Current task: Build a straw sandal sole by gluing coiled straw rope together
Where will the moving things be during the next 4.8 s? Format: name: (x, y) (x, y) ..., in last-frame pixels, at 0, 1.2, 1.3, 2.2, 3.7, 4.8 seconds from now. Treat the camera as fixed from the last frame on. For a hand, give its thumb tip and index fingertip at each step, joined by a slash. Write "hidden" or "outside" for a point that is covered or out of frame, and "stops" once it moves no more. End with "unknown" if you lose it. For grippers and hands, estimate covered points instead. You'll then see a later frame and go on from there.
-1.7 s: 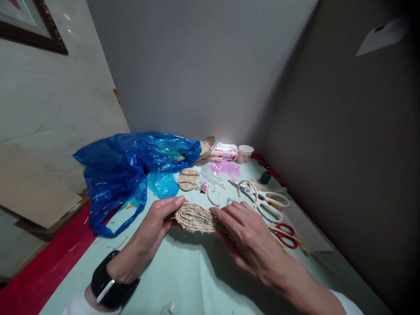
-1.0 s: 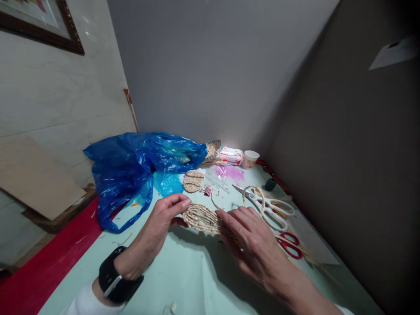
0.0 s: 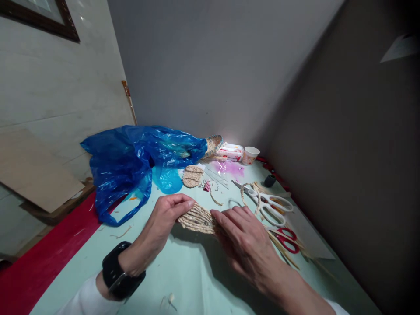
coiled straw rope sole: (201, 220) (214, 204) (216, 201) (218, 198) (217, 220) (216, 221)
left hand: (197, 201)/(197, 206) (210, 204)/(209, 192) (198, 194)/(195, 187) (212, 201)/(214, 202) (222, 212)/(223, 203) (216, 209)/(217, 205)
right hand: (220, 226)/(211, 217) (224, 217)/(221, 204) (226, 215)/(223, 203) (226, 212)/(225, 196) (227, 185)/(228, 194) (223, 207)/(226, 207)

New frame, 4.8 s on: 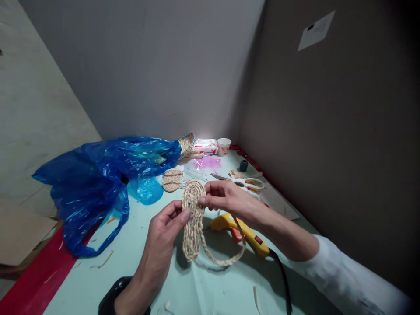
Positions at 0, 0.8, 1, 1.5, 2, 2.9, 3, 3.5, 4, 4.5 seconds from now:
coiled straw rope sole: (193, 220) (188, 228) (188, 228) (190, 227) (188, 231) (187, 232) (188, 231) (199, 203) (213, 199) (221, 204)
left hand: (191, 208)/(194, 203) (185, 205)/(183, 212) (186, 206)/(182, 214) (189, 207)/(185, 215) (189, 208)/(184, 208) (189, 206)/(186, 210) (187, 205)/(187, 210) (178, 201)/(170, 202) (176, 192)/(170, 208) (181, 180)/(189, 177)
right hand: (196, 205)/(201, 203) (186, 209)/(199, 213) (186, 209)/(200, 215) (186, 210)/(202, 213) (187, 218)/(201, 218) (185, 215)/(201, 216) (187, 213)/(201, 215) (208, 185)/(215, 191) (230, 186)/(230, 192) (241, 195)/(234, 197)

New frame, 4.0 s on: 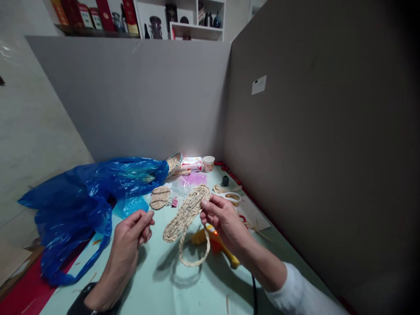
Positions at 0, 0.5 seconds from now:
left hand: (157, 209)/(152, 224) (161, 198)/(171, 195)
right hand: (198, 201)/(203, 206) (206, 208)/(205, 211)

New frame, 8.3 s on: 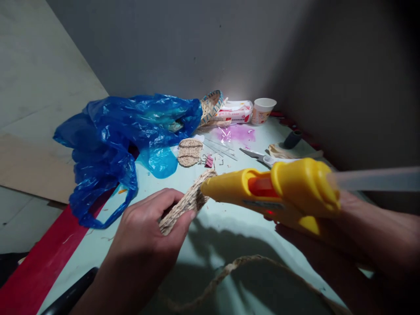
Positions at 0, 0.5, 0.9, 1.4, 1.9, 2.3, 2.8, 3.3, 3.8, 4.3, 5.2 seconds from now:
coiled straw rope sole: (186, 206) (186, 204) (185, 198) (174, 193) (213, 233) (222, 246) (224, 252) (226, 240) (228, 240) (226, 250) (227, 258)
yellow hot glue gun: hidden (268, 195) (266, 199) (265, 202) (296, 205) stops
left hand: (190, 206)/(190, 211) (193, 206)/(193, 210) (195, 199)/(192, 207) (186, 197)/(187, 180) (223, 246)/(225, 215) (229, 248)/(218, 218) (244, 232)/(231, 232) (241, 251)/(225, 218) (238, 250)/(225, 222) (233, 231)/(221, 238) (241, 239)/(222, 254)

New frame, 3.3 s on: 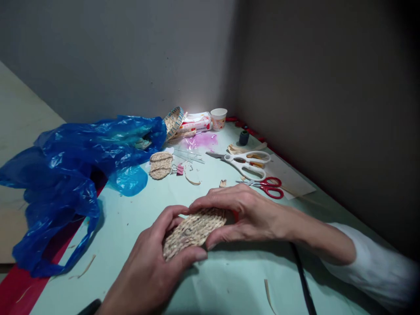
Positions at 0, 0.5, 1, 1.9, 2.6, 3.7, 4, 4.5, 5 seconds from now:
coiled straw rope sole: (192, 234) (194, 233) (193, 242) (193, 249) (194, 249) (195, 239) (187, 231) (192, 241) (193, 243)
left hand: (206, 239)/(194, 216) (206, 240)/(193, 220) (196, 224)/(192, 235) (204, 229)/(193, 248) (212, 240)/(201, 245) (207, 229)/(200, 234) (200, 217)/(195, 218) (186, 209)/(193, 206) (197, 215)/(199, 223)
right hand: (207, 255)/(188, 214) (204, 255)/(188, 213) (207, 257)/(189, 220) (208, 265)/(189, 229) (208, 265)/(187, 229) (207, 251)/(183, 196) (198, 210)/(196, 202) (194, 212)/(202, 218) (192, 218)/(199, 222)

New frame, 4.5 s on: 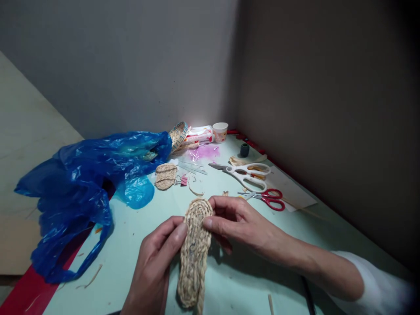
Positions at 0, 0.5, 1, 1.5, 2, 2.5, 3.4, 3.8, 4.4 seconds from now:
coiled straw rope sole: (195, 251) (196, 254) (200, 255) (201, 242) (199, 234) (189, 221) (120, 208) (106, 223) (123, 230)
left hand: (190, 221)/(197, 218) (200, 226)/(202, 234) (203, 229)/(203, 240) (193, 222)/(203, 217) (196, 225)/(203, 222) (199, 226)/(201, 211) (126, 205)/(137, 190) (105, 215)/(119, 208) (125, 218)/(135, 220)
right hand: (198, 223)/(204, 230) (196, 229)/(202, 233) (196, 226)/(205, 233) (202, 209)/(209, 220) (198, 219)/(208, 228) (194, 229)/(198, 226) (149, 230)/(169, 231) (138, 240)/(151, 238) (173, 219)/(169, 220)

